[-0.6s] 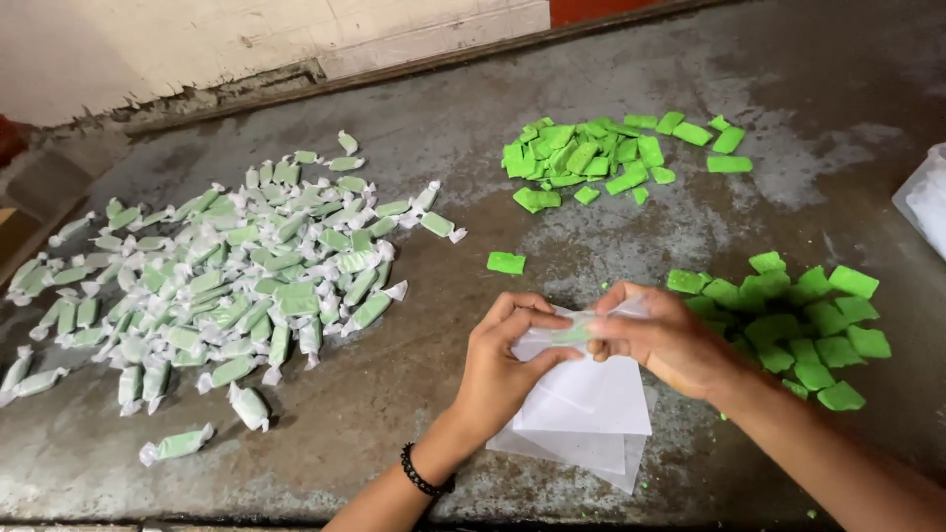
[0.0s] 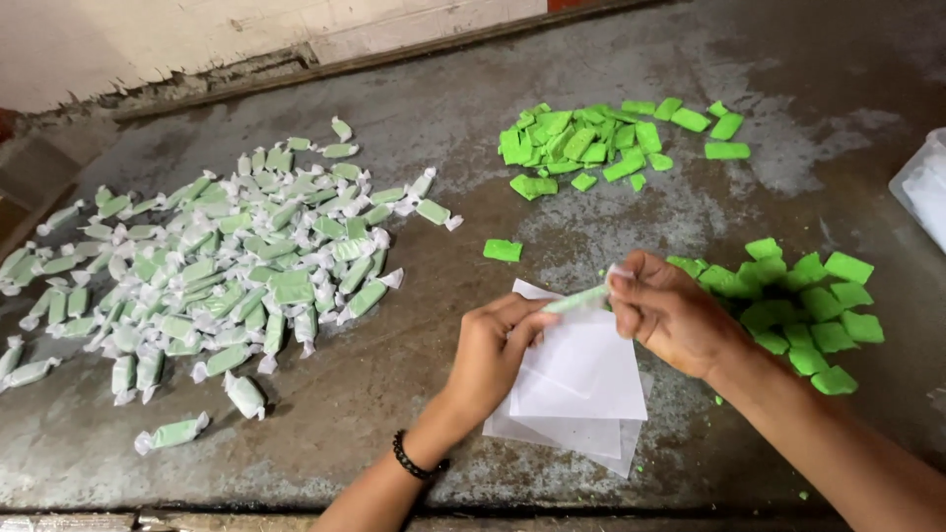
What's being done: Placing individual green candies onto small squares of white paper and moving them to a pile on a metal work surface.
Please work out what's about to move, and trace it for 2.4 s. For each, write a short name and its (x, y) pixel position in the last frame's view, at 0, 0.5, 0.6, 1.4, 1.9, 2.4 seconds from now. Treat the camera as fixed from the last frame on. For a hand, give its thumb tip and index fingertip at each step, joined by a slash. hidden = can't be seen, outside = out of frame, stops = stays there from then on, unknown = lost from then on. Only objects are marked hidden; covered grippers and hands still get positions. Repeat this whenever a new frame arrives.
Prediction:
green candy in white paper wrapper: (578, 300) (498, 235) (331, 114) hidden hidden hidden
translucent white paper square: (569, 337) (569, 337) (569, 337) (546, 305) (501, 274) (604, 268)
left hand: (554, 312)/(555, 325) (469, 279)/(465, 253) (461, 259)/(438, 228) (520, 294)/(509, 273) (490, 271)/(500, 272) (488, 260)/(489, 223)
right hand: (613, 285)/(623, 280) (604, 276)/(599, 280) (597, 291)/(594, 284) (601, 290)/(605, 286) (585, 313)/(615, 239) (627, 260)/(631, 246)

